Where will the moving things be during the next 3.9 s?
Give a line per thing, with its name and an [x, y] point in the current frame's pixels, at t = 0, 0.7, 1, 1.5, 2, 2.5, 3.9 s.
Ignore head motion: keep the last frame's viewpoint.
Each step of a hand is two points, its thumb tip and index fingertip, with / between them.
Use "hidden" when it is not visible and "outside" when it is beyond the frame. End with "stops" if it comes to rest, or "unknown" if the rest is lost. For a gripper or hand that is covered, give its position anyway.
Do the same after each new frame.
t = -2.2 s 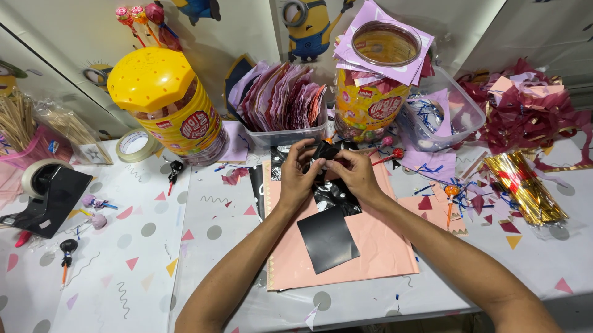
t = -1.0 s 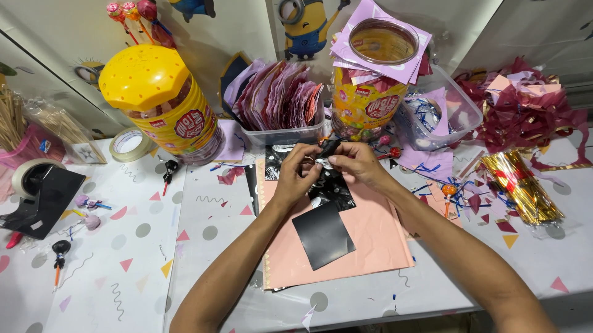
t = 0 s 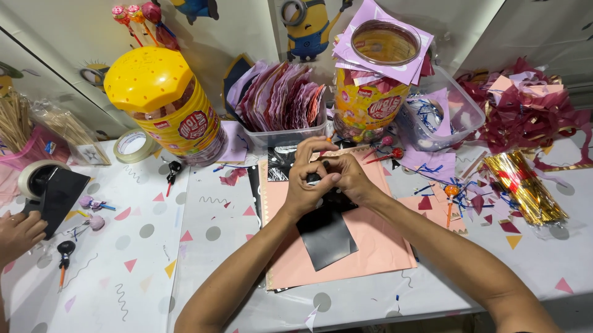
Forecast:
lollipop in black-and-white wrapper: [315, 178] [319, 177] [313, 168] [312, 159] [320, 159] stops
left hand: [342, 175]/[327, 183] [342, 172]/[345, 169] [332, 165]/[321, 169] [319, 165]/[316, 157] [332, 166]/[329, 146] [330, 163]/[330, 149] [322, 158]/[319, 156]
right hand: [312, 180]/[317, 180] [323, 177]/[314, 168] [342, 145]/[333, 134] [317, 167]/[318, 154] [327, 158]/[330, 148] [327, 158]/[329, 148] [321, 166]/[320, 147]

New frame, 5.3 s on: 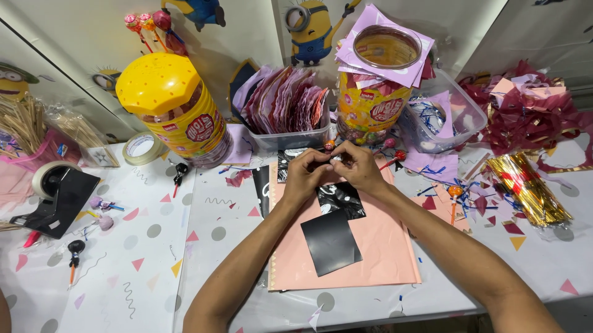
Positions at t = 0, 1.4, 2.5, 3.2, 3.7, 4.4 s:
lollipop in black-and-white wrapper: [332, 160] [327, 157] [331, 156] [330, 154] [328, 152] [318, 153]
left hand: [334, 165]/[330, 158] [329, 163]/[328, 161] [331, 165]/[325, 170] [329, 160]/[331, 157] [324, 157]/[323, 157] [313, 150]/[318, 152]
right hand: [332, 163]/[332, 155] [330, 153]/[337, 161] [329, 158]/[332, 150] [329, 154]/[336, 158] [325, 157]/[325, 147] [464, 80]/[434, 94]

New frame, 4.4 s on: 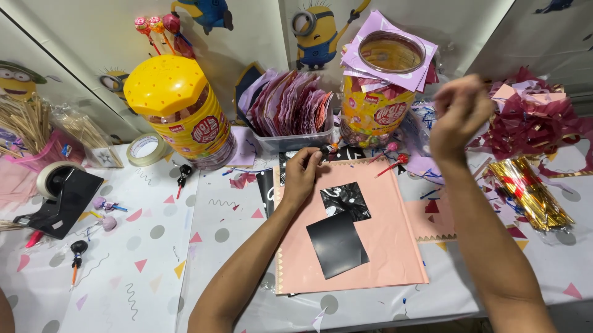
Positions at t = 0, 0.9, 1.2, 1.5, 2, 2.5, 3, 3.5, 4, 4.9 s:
blue twist tie: hidden hidden hidden hidden [448, 100] [460, 65] [333, 156] [332, 165] [328, 165] [329, 169]
lilac paper offcut: hidden hidden [442, 104] [445, 111] [452, 119] [434, 117] stops
right hand: [470, 85]/[439, 98] [434, 129]/[430, 128] [425, 136]/[416, 133] [442, 103]/[437, 104] [451, 104]/[448, 99] [455, 78]/[458, 65] [333, 147]/[331, 152] [329, 158]/[328, 155] [328, 161]/[328, 159] [326, 163]/[327, 161]

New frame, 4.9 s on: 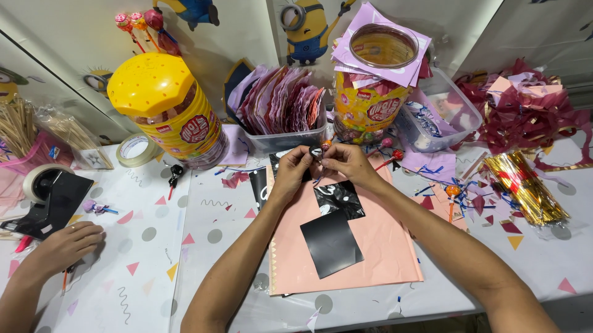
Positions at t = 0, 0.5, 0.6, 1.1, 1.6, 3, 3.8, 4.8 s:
lollipop in black-and-white wrapper: [316, 153] [316, 153] [315, 152] [315, 150] [316, 152] [301, 148] [321, 158] [319, 156]
blue twist tie: [322, 167] [325, 172] [324, 171] [323, 166] [323, 159] [334, 148] [334, 145] [326, 145]
right hand: [319, 162]/[320, 159] [322, 161]/[321, 158] [321, 161]/[320, 157] [321, 160]/[320, 157] [323, 156]/[319, 156] [337, 136]/[335, 141] [335, 137]/[333, 141] [328, 142]/[327, 145]

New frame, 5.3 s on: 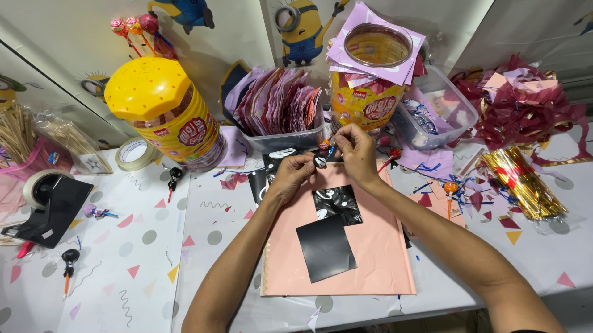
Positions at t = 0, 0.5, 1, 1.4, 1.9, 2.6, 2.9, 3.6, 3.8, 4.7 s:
lollipop in black-and-white wrapper: [320, 162] [320, 165] [306, 151] [311, 154] [307, 152] [309, 152] [303, 149] [317, 152] [312, 151] [313, 146]
blue twist tie: [332, 148] [346, 130] [332, 148] [328, 149] [460, 94] [521, 55] [348, 140] [321, 159] [314, 158] [313, 155]
left hand: [316, 162]/[321, 165] [318, 163]/[322, 170] [303, 155]/[309, 160] [307, 158]/[313, 161] [305, 154]/[306, 162] [307, 153]/[309, 160] [301, 150]/[306, 153] [310, 154]/[312, 150] [305, 151]/[306, 146] [306, 150]/[308, 152]
right hand: [339, 135]/[336, 139] [354, 114]/[354, 116] [333, 135]/[332, 136] [326, 144]/[325, 142] [449, 64]/[456, 66] [525, 49]/[527, 48] [356, 139]/[351, 133] [317, 157]/[321, 142] [313, 156]/[312, 154] [316, 155]/[313, 156]

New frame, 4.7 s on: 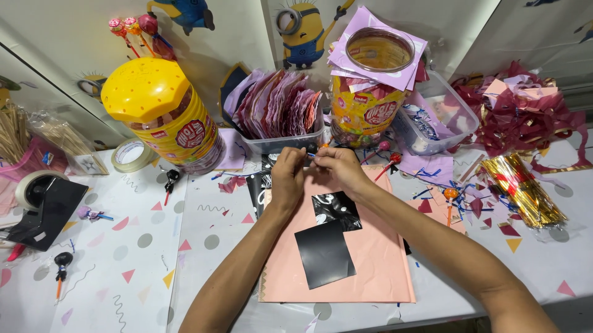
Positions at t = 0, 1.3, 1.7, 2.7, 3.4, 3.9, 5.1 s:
lollipop in black-and-white wrapper: [311, 150] [315, 157] [313, 169] [316, 163] [313, 159] [310, 157] [308, 155]
left hand: [305, 154]/[307, 156] [305, 153]/[311, 153] [314, 158]/[295, 131] [320, 164]/[315, 155] [318, 162]/[319, 156] [313, 162]/[318, 161] [304, 153]/[307, 148]
right hand: [315, 159]/[311, 160] [319, 159]/[319, 163] [319, 161]/[321, 166] [323, 157]/[321, 160] [321, 159]/[321, 161] [317, 155]/[319, 163] [324, 151]/[319, 145]

